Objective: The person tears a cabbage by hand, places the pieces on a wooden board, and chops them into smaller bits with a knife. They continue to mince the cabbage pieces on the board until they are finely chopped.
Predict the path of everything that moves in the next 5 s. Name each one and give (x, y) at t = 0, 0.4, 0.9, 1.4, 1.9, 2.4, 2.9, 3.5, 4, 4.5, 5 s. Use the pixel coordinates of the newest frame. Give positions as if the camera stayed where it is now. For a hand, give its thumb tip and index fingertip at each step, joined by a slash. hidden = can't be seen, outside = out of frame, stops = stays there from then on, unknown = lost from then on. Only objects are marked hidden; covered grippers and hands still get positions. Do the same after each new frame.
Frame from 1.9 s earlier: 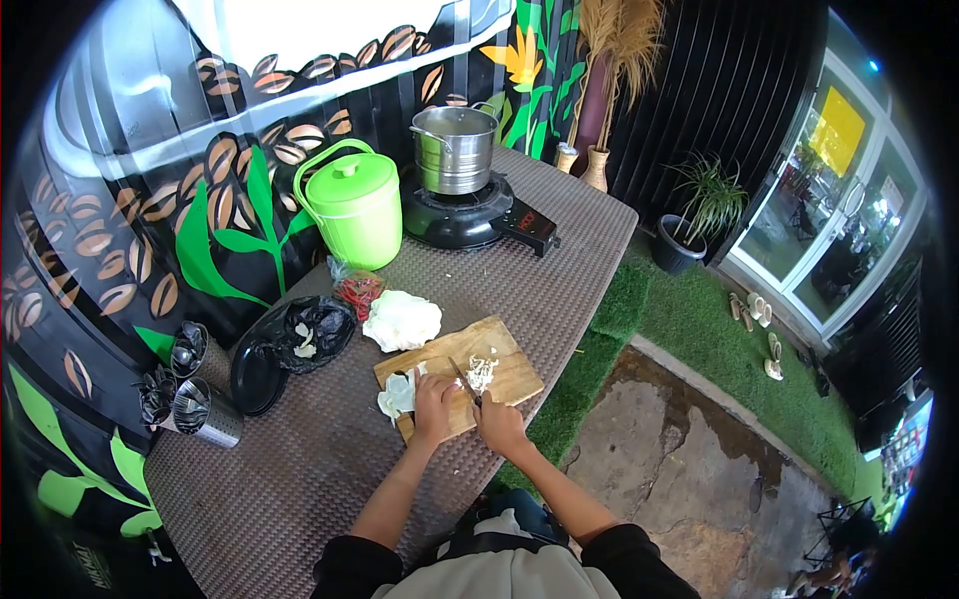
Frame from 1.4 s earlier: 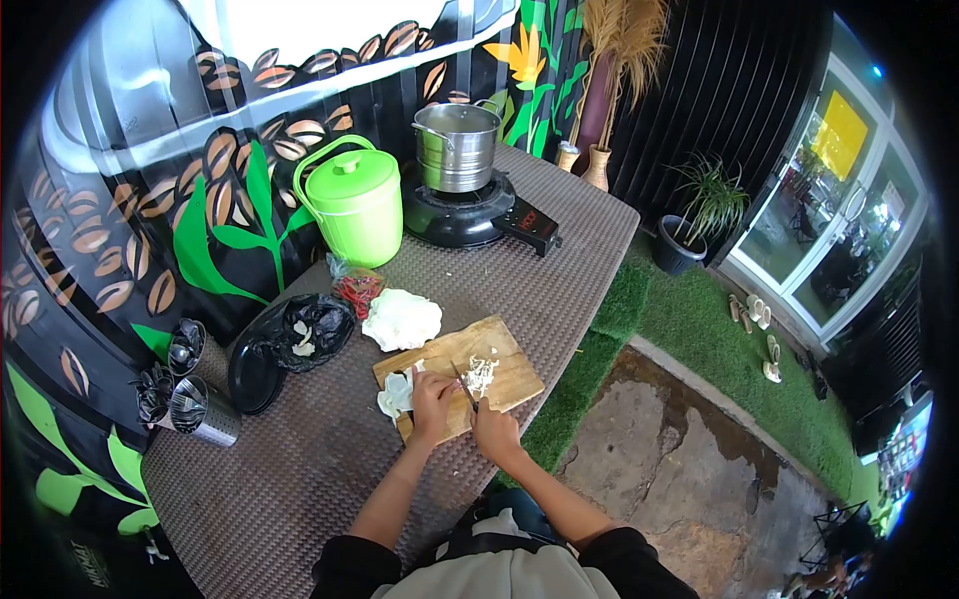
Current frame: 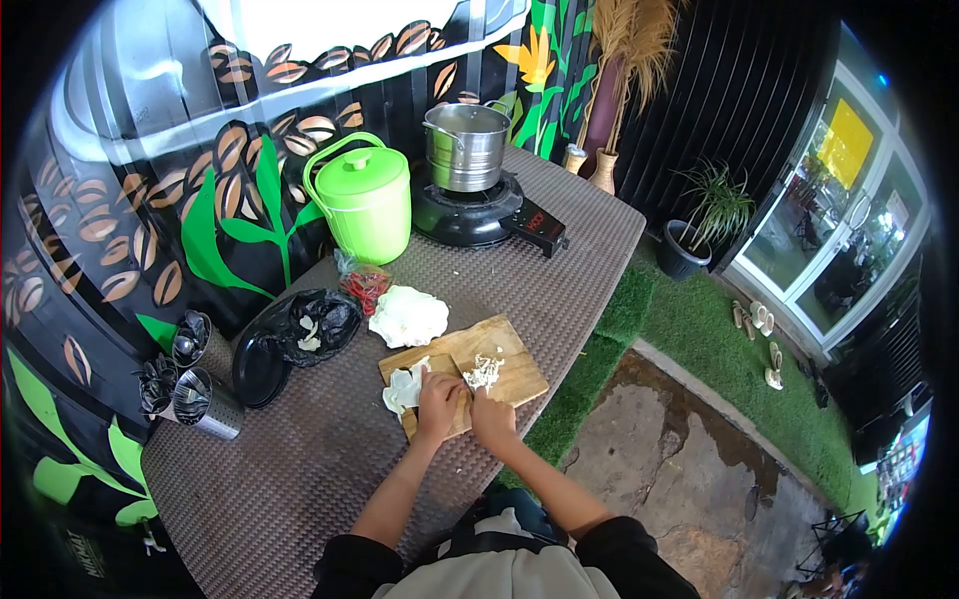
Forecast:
kitchen knife with black handle: (466, 382) (469, 388) (469, 387) (469, 389) (480, 388) (481, 393) (487, 392) (479, 396) (461, 398) (457, 399) (468, 415)
pale green cabbage leaf: (403, 388) (403, 388) (403, 388) (403, 388) (403, 388) (403, 388) (408, 389) (430, 386) (436, 394) (437, 389) (426, 391)
left hand: (460, 385)/(460, 386) (459, 386)/(460, 384) (458, 387)/(460, 385) (454, 386)/(457, 383) (465, 391)/(468, 390) (454, 384)/(459, 376) (424, 386)/(423, 374) (431, 375)/(426, 365) (428, 390)/(419, 386) (440, 389)/(429, 378) (429, 387)/(417, 373)
right hand: (477, 409)/(484, 398) (478, 417)/(485, 405) (477, 415)/(485, 405) (475, 409)/(486, 404) (485, 407)/(499, 403) (487, 414)/(499, 410) (490, 409)/(502, 406) (486, 412)/(498, 409) (468, 417)/(480, 417) (468, 423)/(476, 418) (477, 435)/(490, 432)

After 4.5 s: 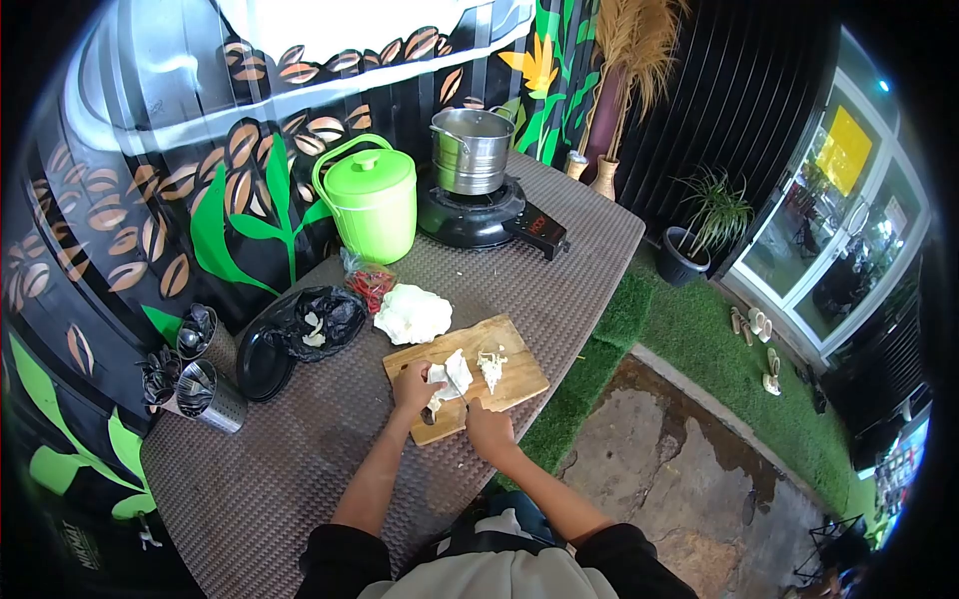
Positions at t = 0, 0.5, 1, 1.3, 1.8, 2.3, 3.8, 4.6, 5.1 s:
kitchen knife with black handle: (460, 394) (471, 410) (486, 392) (499, 388) (495, 384) (485, 385) (477, 372) (473, 385) (471, 384)
pale green cabbage leaf: (441, 385) (430, 387) (401, 385) stops
white cabbage leaf strip: (458, 370) (458, 370) (459, 371) (461, 347) (458, 372) stops
left hand: (444, 385)/(433, 374) (433, 382)/(421, 368) (457, 367)/(441, 359) (458, 360)/(453, 344) (466, 379)/(462, 369) (463, 387)/(467, 377) stops
right hand: (471, 418)/(478, 414) (480, 429)/(492, 427) (493, 412)/(502, 415) (507, 408)/(513, 411) (503, 402)/(513, 404) (488, 403)/(500, 401) (483, 397)/(493, 392) (478, 408)/(488, 407) (474, 408)/(484, 405)

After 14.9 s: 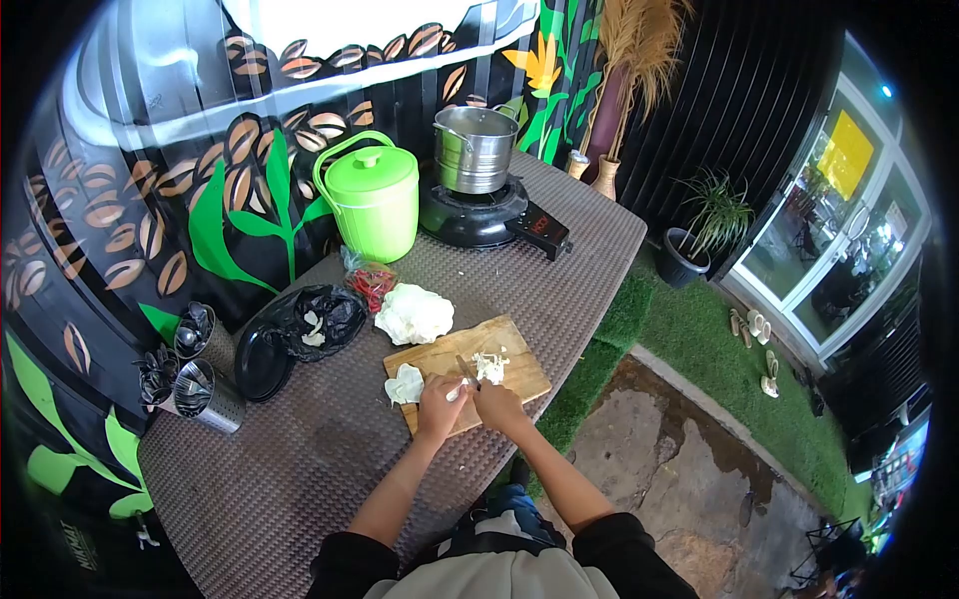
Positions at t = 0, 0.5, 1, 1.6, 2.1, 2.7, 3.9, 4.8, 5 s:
kitchen knife with black handle: (469, 376) (467, 376) (465, 374) (466, 376) (465, 378) (465, 379) (468, 400) (490, 393) (492, 386)
right hand: (475, 393)/(487, 392) (476, 401)/(486, 394) (473, 398)/(484, 391) (475, 396)/(486, 393) (474, 399)/(484, 394) (472, 404)/(480, 396) (472, 424)/(482, 423) (497, 410)/(507, 404) (505, 411)/(509, 403)

